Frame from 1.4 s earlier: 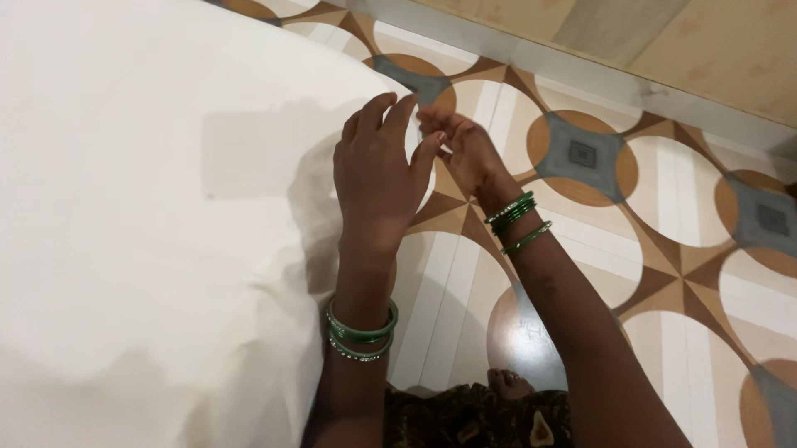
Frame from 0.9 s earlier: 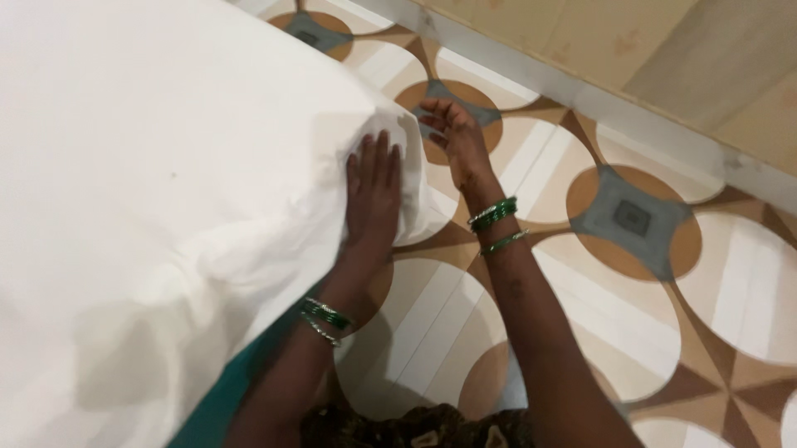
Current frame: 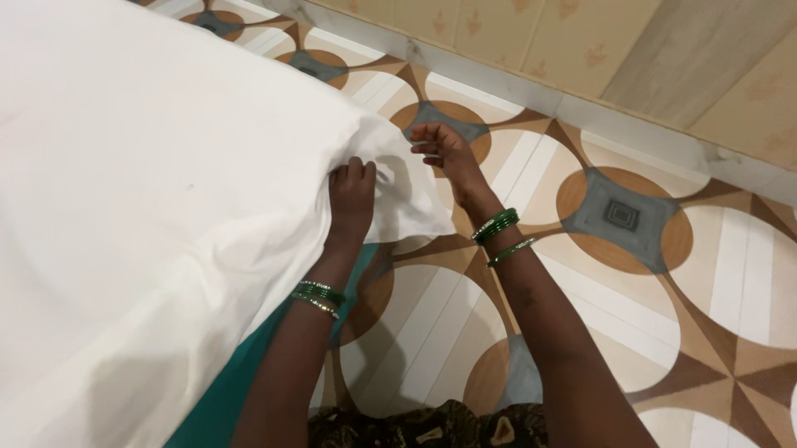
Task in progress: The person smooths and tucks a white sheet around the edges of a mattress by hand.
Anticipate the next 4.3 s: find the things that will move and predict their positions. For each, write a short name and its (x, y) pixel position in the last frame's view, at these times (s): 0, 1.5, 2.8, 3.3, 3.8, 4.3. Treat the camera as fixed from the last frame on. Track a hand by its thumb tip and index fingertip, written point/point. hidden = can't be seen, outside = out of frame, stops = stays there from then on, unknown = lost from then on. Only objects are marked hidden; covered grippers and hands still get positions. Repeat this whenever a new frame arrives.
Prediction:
white bed sheet: (174, 199) (156, 165) (175, 168) (166, 180) (164, 203) (160, 219)
left hand: (363, 180)/(367, 170) (428, 137)/(430, 94) (423, 180)/(426, 141) (427, 185)/(429, 145) (435, 179)/(438, 150) (416, 212)/(423, 197)
right hand: (435, 132)/(416, 134) (403, 124)/(389, 115) (450, 151)/(442, 150) (446, 130)/(432, 119) (434, 145)/(430, 130) (404, 144)/(422, 111)

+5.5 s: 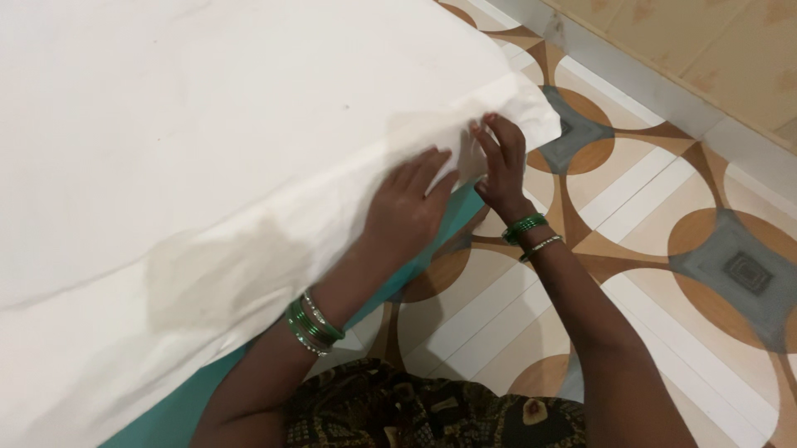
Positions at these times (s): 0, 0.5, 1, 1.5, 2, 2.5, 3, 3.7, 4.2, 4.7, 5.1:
white bed sheet: (230, 168) (222, 164) (260, 156) (288, 143) (282, 138) (270, 134) (237, 145) (193, 161) (203, 152) (225, 131) (217, 123)
left hand: (444, 192)/(449, 169) (418, 216)/(438, 173) (481, 218)/(485, 171) (460, 231)/(481, 190) (499, 212)/(509, 166) (466, 215)/(480, 168) (486, 197)/(483, 154) (406, 195)/(399, 135) (406, 166)/(390, 112) (397, 166)/(377, 130) (404, 169)/(379, 159)
right hand: (469, 163)/(477, 130) (495, 164)/(492, 124) (489, 132)/(531, 88) (511, 130)/(550, 82) (530, 114)/(568, 81) (506, 148)/(526, 95) (511, 138)/(545, 97) (457, 149)/(430, 108) (452, 147)/(432, 107) (441, 141)/(427, 110) (440, 147)/(427, 115)

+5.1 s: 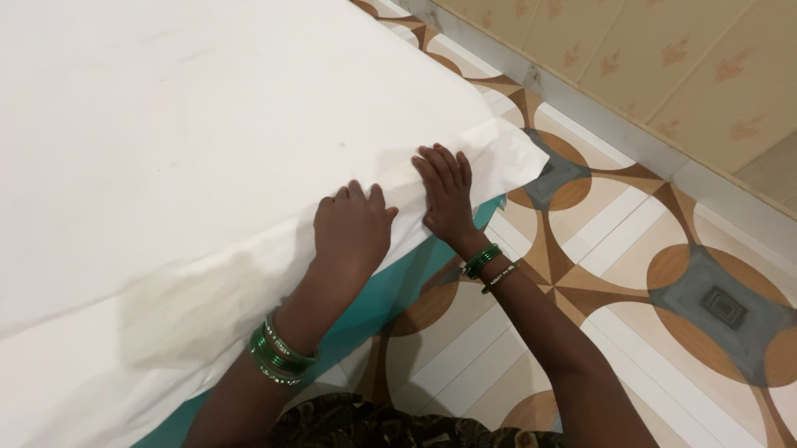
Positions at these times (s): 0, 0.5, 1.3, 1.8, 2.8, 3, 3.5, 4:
white bed sheet: (212, 180) (224, 174) (265, 158) stops
left hand: (395, 212)/(371, 201) (464, 184)/(429, 128) (415, 162)/(417, 252) (496, 264)/(529, 210) (388, 179)/(426, 259) (387, 180)/(427, 259) (375, 166)/(461, 253) (385, 140)/(427, 236)
right hand: (431, 187)/(417, 157) (422, 196)/(421, 158) (461, 294)/(402, 260) (547, 193)/(503, 254) (436, 275)/(414, 231) (432, 267)/(410, 205) (531, 242)/(458, 222) (491, 270)/(419, 278)

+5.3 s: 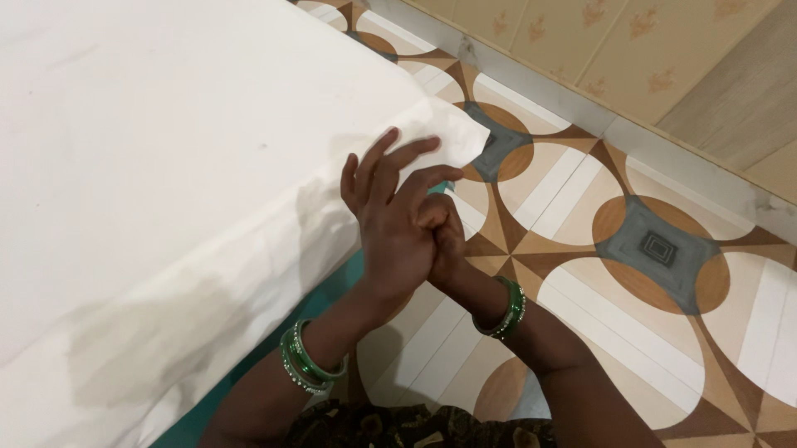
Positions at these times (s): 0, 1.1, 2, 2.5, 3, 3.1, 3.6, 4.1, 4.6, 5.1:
white bed sheet: (193, 187) (193, 187) (193, 187) (193, 187) (193, 187) (193, 187) (193, 187) (204, 184) (213, 177) (238, 171)
left hand: (428, 206)/(451, 179) (469, 248)/(488, 224) (505, 320)/(525, 237) (508, 324)/(521, 263) (509, 341)/(517, 281) (509, 341)/(516, 282) (506, 300)/(507, 252) (388, 193)/(372, 135) (389, 203)/(375, 141) (422, 213)/(405, 161)
right hand: (410, 222)/(392, 232) (450, 195)/(380, 168) (469, 182)/(433, 197) (470, 198)/(431, 203) (442, 195)/(447, 213) (441, 194)/(451, 214) (457, 181)/(406, 184) (424, 160)/(425, 120) (425, 177)/(405, 134) (447, 194)/(450, 143)

